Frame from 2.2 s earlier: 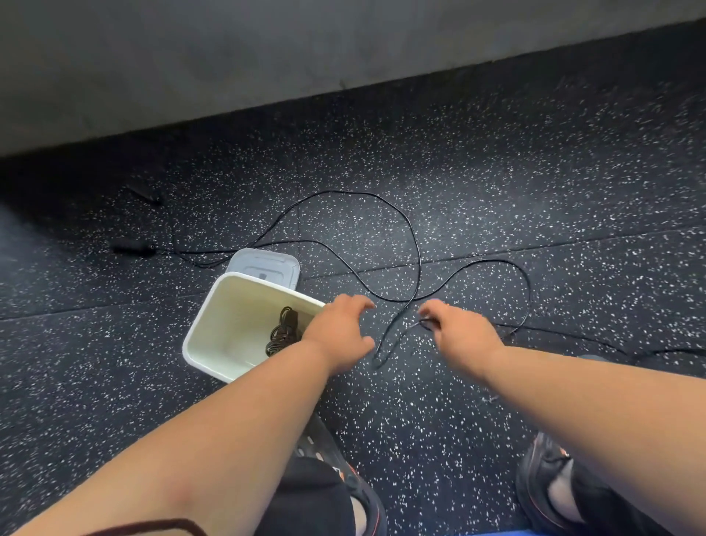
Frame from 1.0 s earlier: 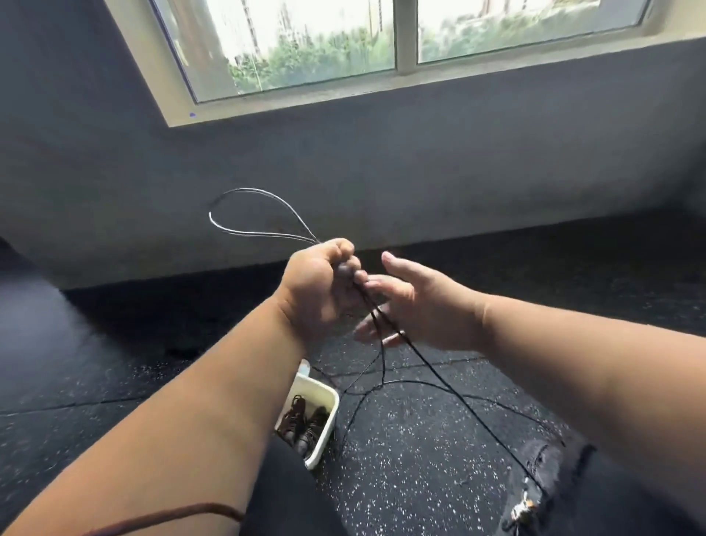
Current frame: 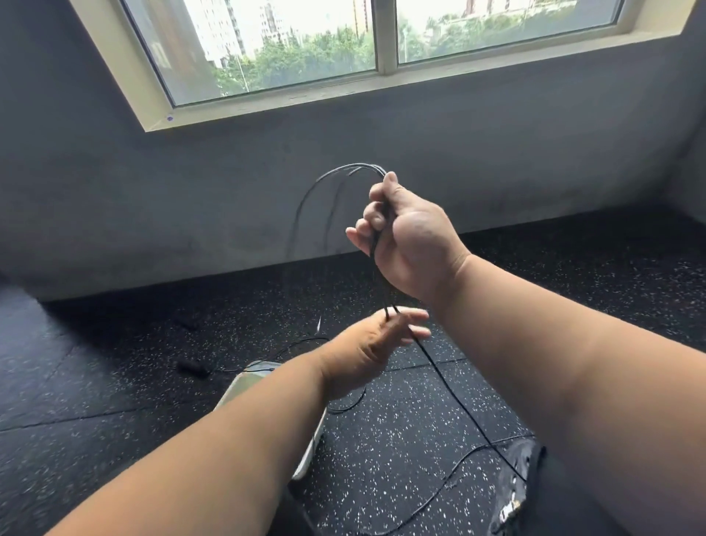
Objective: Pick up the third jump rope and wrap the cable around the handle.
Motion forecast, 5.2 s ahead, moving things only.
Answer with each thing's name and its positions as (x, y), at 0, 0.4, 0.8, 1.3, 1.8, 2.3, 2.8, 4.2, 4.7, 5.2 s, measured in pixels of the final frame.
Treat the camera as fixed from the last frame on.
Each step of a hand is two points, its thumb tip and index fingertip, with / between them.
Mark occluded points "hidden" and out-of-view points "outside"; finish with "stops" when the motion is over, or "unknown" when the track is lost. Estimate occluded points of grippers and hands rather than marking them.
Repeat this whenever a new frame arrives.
black jump rope with foam handles: (378, 260) (356, 290) (331, 290) (371, 279) (375, 377) (349, 353) (378, 310) (347, 399) (340, 413) (377, 383)
left hand: (420, 310)/(423, 324) (336, 247)/(350, 271) (279, 236)/(293, 249) (315, 266)/(330, 281) (378, 308)/(388, 351) (324, 243)/(342, 287) (347, 329)/(363, 337) (274, 301)/(295, 306) (254, 303)/(280, 315) (318, 318)/(312, 328)
right hand: (386, 177)/(374, 198) (361, 224)/(337, 262) (345, 319)/(335, 306) (372, 280)/(371, 302) (383, 229)/(365, 254) (336, 365)/(330, 356) (354, 294)/(351, 301) (342, 385)/(303, 379) (336, 405)/(305, 411) (371, 398)/(358, 382)

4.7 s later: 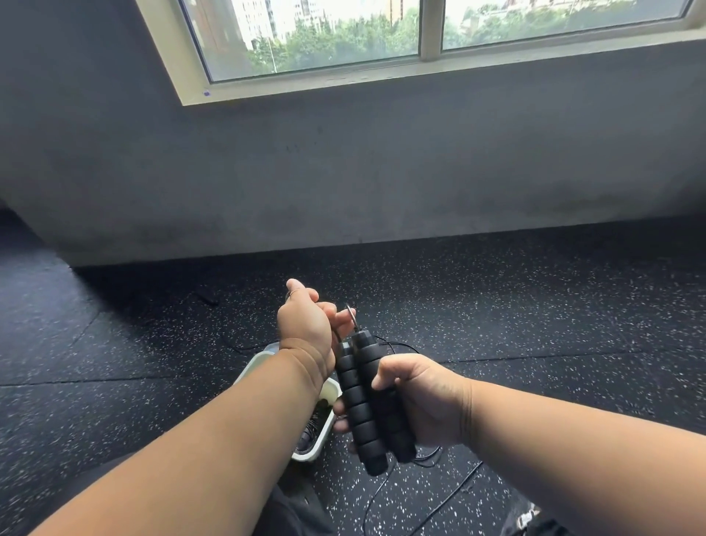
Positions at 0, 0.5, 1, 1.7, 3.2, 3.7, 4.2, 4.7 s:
black jump rope with foam handles: (374, 400) (412, 373) (390, 370) (368, 296) (363, 314) (333, 325) (358, 369) (401, 379)
left hand: (292, 281)/(317, 296) (355, 302)/(347, 312) (391, 402)/(391, 347) (390, 339)/(383, 318) (389, 345)/(353, 301) (335, 365)/(337, 345) (350, 382)/(345, 366) (381, 390)/(390, 363)
right hand: (374, 391)/(339, 394) (405, 388)/(391, 371) (392, 393)/(389, 365) (383, 358)/(382, 279) (388, 340)/(397, 365) (384, 378)/(395, 382) (365, 393)/(386, 388) (395, 328)/(418, 336)

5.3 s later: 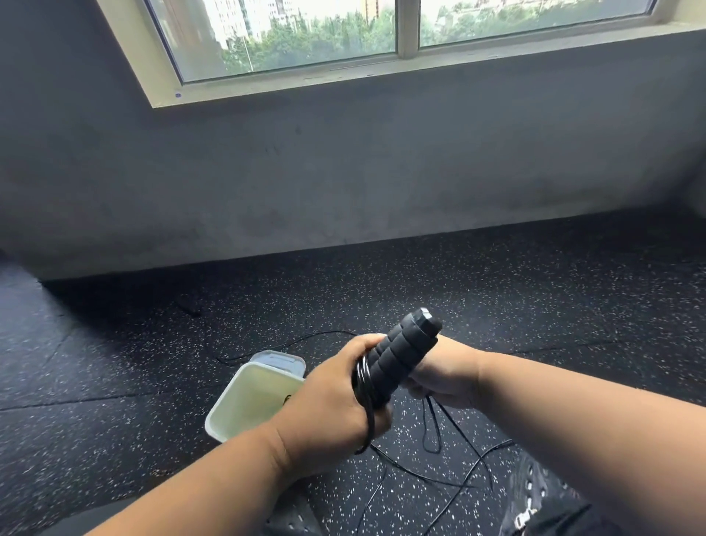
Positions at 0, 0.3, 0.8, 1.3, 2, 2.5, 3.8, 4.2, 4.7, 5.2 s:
black jump rope with foam handles: (384, 370) (299, 314) (387, 399) (323, 347) (340, 337) (350, 397) (347, 397) (359, 392) (341, 358) (351, 370)
left hand: (389, 409)/(399, 346) (310, 345)/(304, 316) (362, 422)/(380, 385) (321, 381)/(333, 336) (355, 387)/(351, 335) (342, 418)/(361, 382) (341, 442)/(354, 395) (345, 445)/(368, 395) (349, 399)/(347, 355) (363, 403)/(362, 367)
right hand: (377, 364)/(383, 376) (357, 377)/(379, 399) (373, 359)/(394, 363) (353, 407)/(359, 407) (375, 328)/(401, 357) (370, 408)/(372, 398) (362, 426)/(377, 418) (387, 371)/(410, 390) (356, 405)/(365, 423) (330, 419)/(359, 427)

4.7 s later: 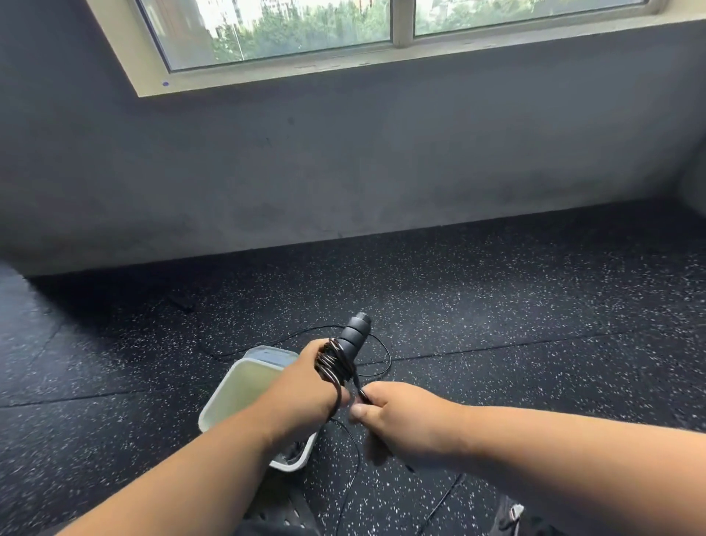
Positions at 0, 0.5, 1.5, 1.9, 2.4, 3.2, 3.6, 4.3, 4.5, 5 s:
black jump rope with foam handles: (339, 357) (349, 370) (309, 316) (335, 334) (343, 337) (319, 320) (314, 321) (328, 329) stops
left hand: (347, 399)/(344, 353) (361, 403)/(360, 365) (350, 342)/(323, 308) unknown
right hand: (354, 405)/(363, 423) (328, 422)/(358, 429) (358, 360)/(367, 369) (321, 412)/(329, 410) (324, 411)/(319, 409) (346, 363)/(352, 365) (357, 323)/(357, 324) (329, 397)/(333, 340) (332, 395)/(312, 356) (347, 343)/(371, 381)

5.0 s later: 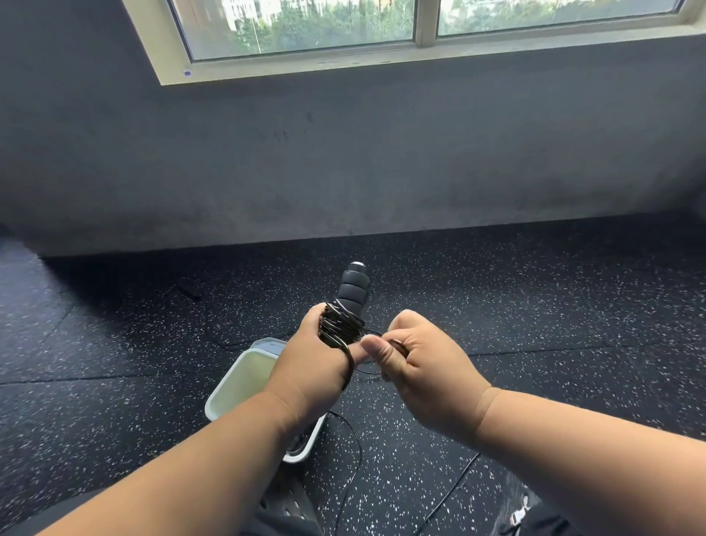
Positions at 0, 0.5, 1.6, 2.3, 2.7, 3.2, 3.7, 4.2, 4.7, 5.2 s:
black jump rope with foam handles: (343, 320) (338, 327) (355, 340) (353, 325) (328, 308) (306, 305) (319, 307) (340, 320) (329, 318) (346, 321)
left hand: (378, 344)/(354, 322) (367, 351)/(338, 307) (371, 397)/(379, 339) (361, 361)/(369, 328) (335, 340)/(342, 327) (306, 319)/(323, 316) (311, 318)/(335, 311) (333, 340)/(354, 338) (334, 337)/(340, 320) (347, 342)/(367, 336)
right hand: (365, 336)/(385, 376) (352, 379)/(363, 386) (369, 377)/(370, 374) (363, 358)/(373, 359) (404, 314)/(416, 345) (402, 342)/(388, 357) (419, 360)/(404, 374) (397, 330)/(390, 333) (365, 328)/(356, 329) (370, 325)/(378, 349)

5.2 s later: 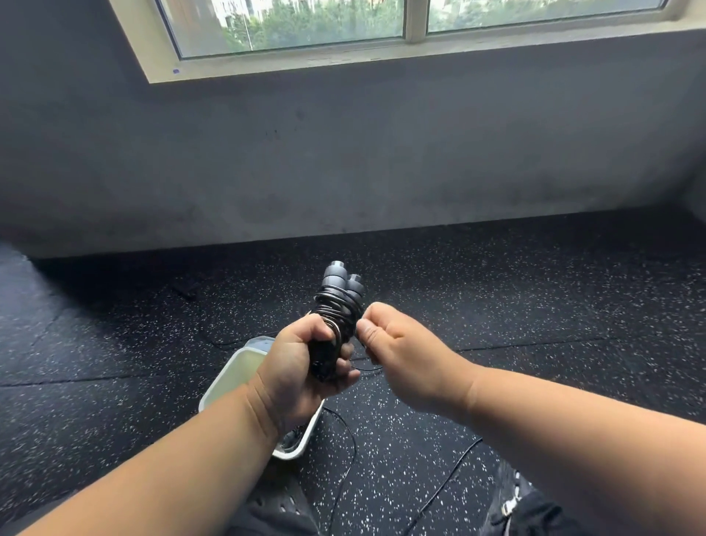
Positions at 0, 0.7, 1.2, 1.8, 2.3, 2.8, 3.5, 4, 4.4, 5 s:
black jump rope with foam handles: (334, 317) (346, 317) (345, 315) (337, 312) (329, 309) (324, 304) (312, 313) (324, 302) (364, 325) (367, 378)
left hand: (335, 339)/(356, 333) (349, 346)/(362, 312) (347, 344)/(358, 300) (347, 329)/(369, 320) (339, 314)/(345, 301) (335, 316)/(326, 293) (312, 323)/(328, 321) (326, 349)/(350, 306) (344, 386)/(376, 305) (339, 425)/(386, 358)
right hand: (358, 321)/(366, 345) (348, 352)/(353, 353) (354, 356)/(345, 351) (335, 344)/(332, 339) (334, 338)/(335, 334) (330, 347)/(334, 355) (370, 320)/(371, 322) (414, 250)/(419, 247) (404, 275)/(383, 252) (376, 340)/(376, 327)

